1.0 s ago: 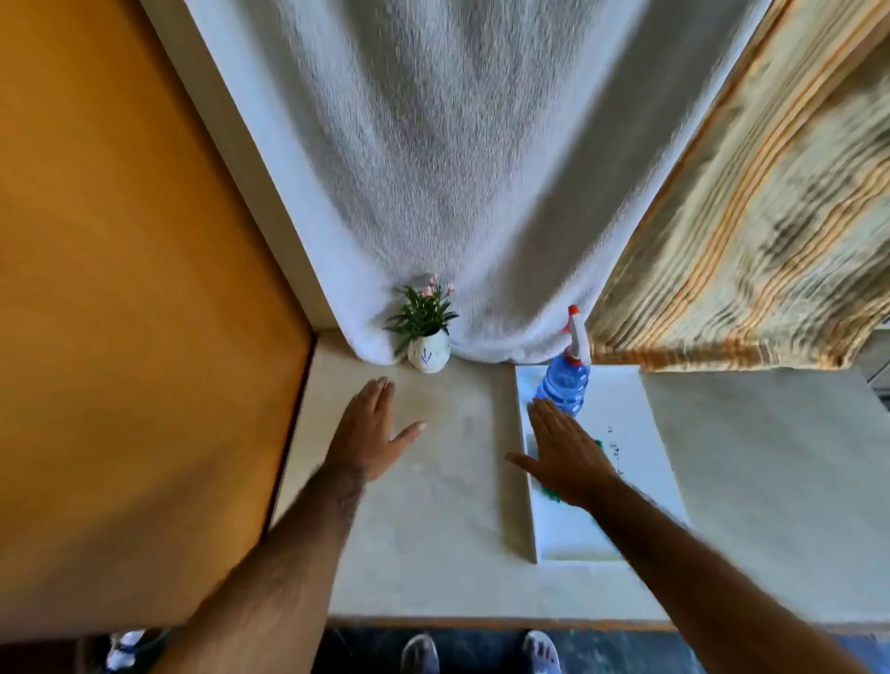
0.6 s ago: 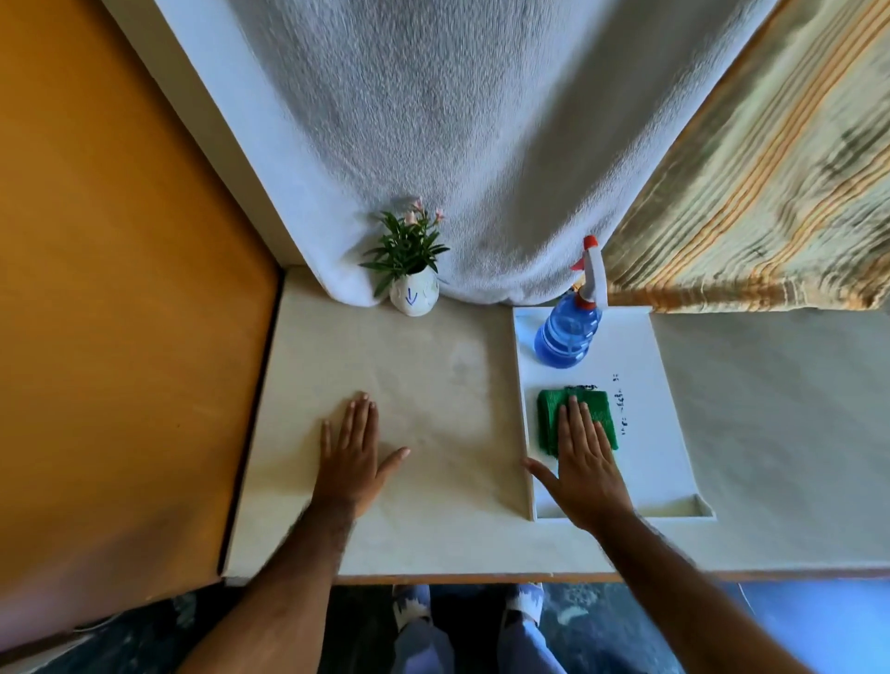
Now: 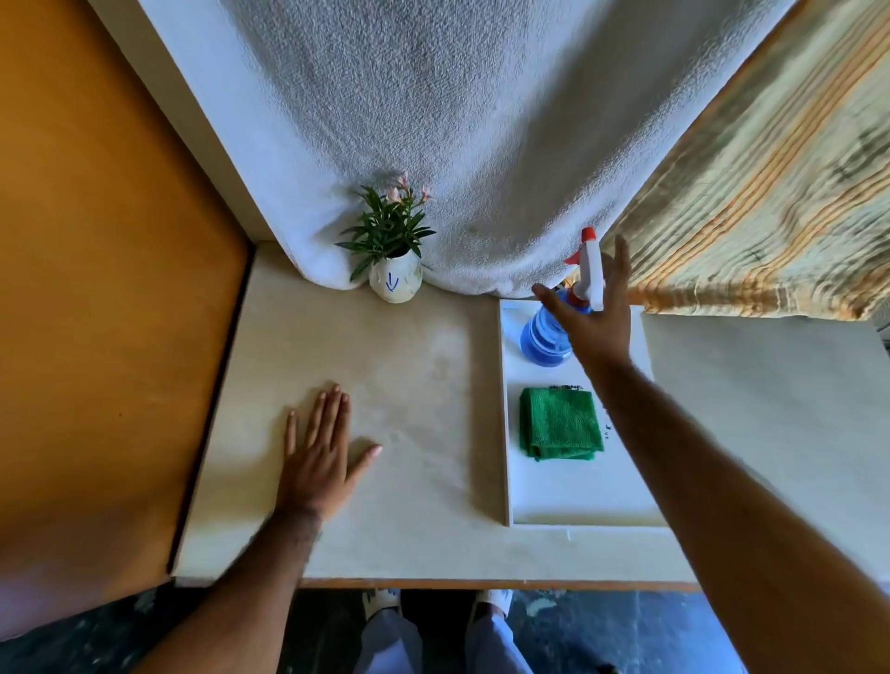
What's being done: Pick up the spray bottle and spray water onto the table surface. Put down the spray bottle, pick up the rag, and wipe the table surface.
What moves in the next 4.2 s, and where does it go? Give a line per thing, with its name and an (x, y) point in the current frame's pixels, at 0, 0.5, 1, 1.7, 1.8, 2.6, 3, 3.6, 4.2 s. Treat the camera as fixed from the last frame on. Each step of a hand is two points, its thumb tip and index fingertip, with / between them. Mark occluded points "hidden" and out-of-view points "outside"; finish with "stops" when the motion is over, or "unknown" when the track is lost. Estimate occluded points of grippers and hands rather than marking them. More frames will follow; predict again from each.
blue spray bottle: (559, 320) (546, 311) (442, 393) (450, 389) (455, 379) (560, 315) stops
folded green rag: (560, 422) (560, 422) (560, 422) (560, 422) (560, 422) (560, 422) (560, 422) (554, 418) (373, 322)
right hand: (536, 290)/(603, 240) (540, 276)/(534, 250) (406, 335)/(407, 339) (416, 322)/(420, 332) (431, 316)/(428, 317) (557, 262)/(568, 254) (553, 347)/(599, 321) (566, 436)/(550, 398) (390, 329)/(370, 307)

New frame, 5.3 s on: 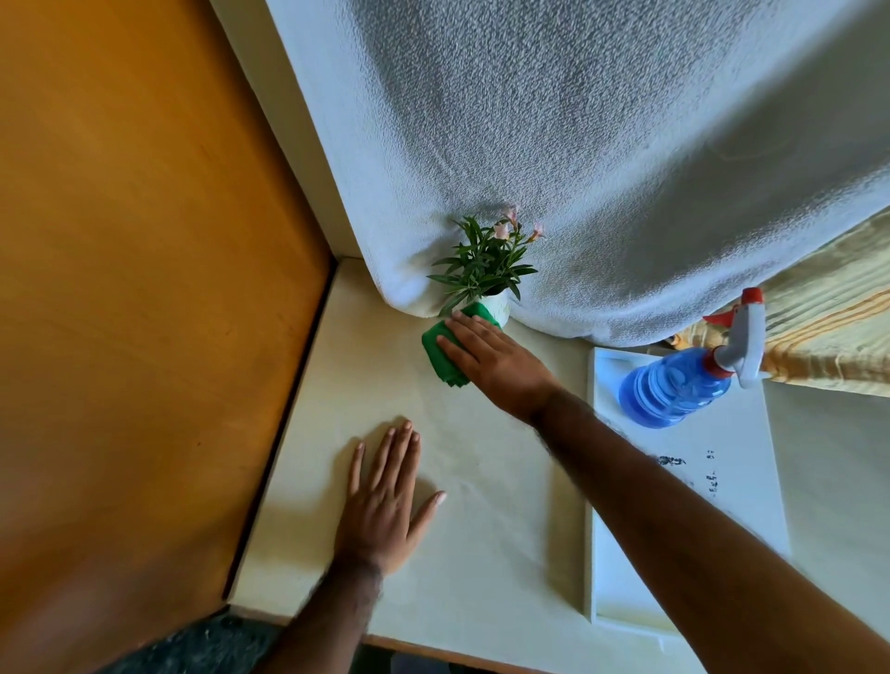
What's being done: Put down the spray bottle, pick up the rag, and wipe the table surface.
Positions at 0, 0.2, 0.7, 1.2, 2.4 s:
folded green rag: (462, 343) (460, 365) (478, 358) (458, 342) (658, 494)
right hand: (472, 355)/(449, 334) (477, 371)/(452, 354) (496, 366)/(470, 342) (473, 350)/(445, 329) (652, 518)/(651, 467)

